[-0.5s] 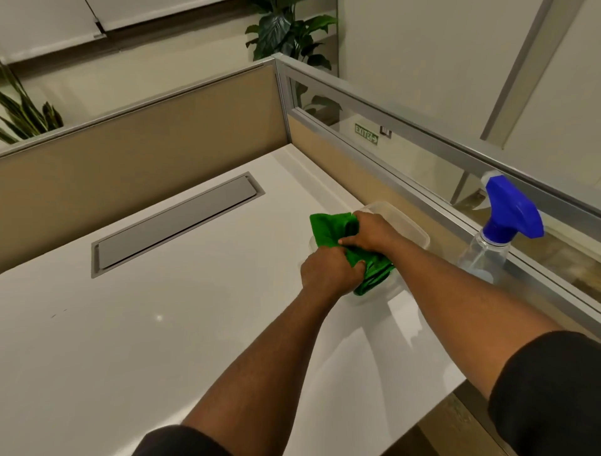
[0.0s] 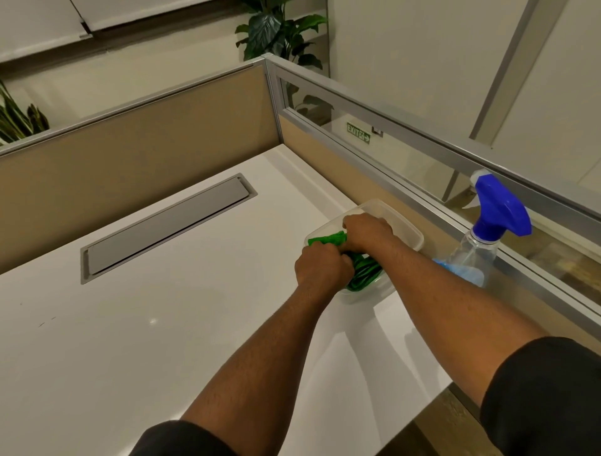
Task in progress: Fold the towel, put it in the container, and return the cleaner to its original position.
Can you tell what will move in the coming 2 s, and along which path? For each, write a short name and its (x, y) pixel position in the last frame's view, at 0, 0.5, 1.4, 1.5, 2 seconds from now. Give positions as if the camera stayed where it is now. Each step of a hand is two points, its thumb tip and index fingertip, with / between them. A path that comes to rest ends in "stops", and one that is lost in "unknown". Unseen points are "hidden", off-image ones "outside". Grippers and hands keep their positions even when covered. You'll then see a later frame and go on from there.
green towel: (353, 260) (337, 261) (347, 264) stops
spray bottle of blue cleaner: (479, 243) (479, 243) (457, 255) (458, 235) (402, 175)
left hand: (340, 254)/(332, 262) (335, 277)/(321, 256) (346, 319)/(336, 273) (346, 320)/(337, 273) (341, 324)/(337, 273)
right hand: (337, 243)/(347, 227) (348, 250)/(354, 241) (448, 261)/(475, 253) (446, 246)/(477, 239) (389, 187)/(413, 180)

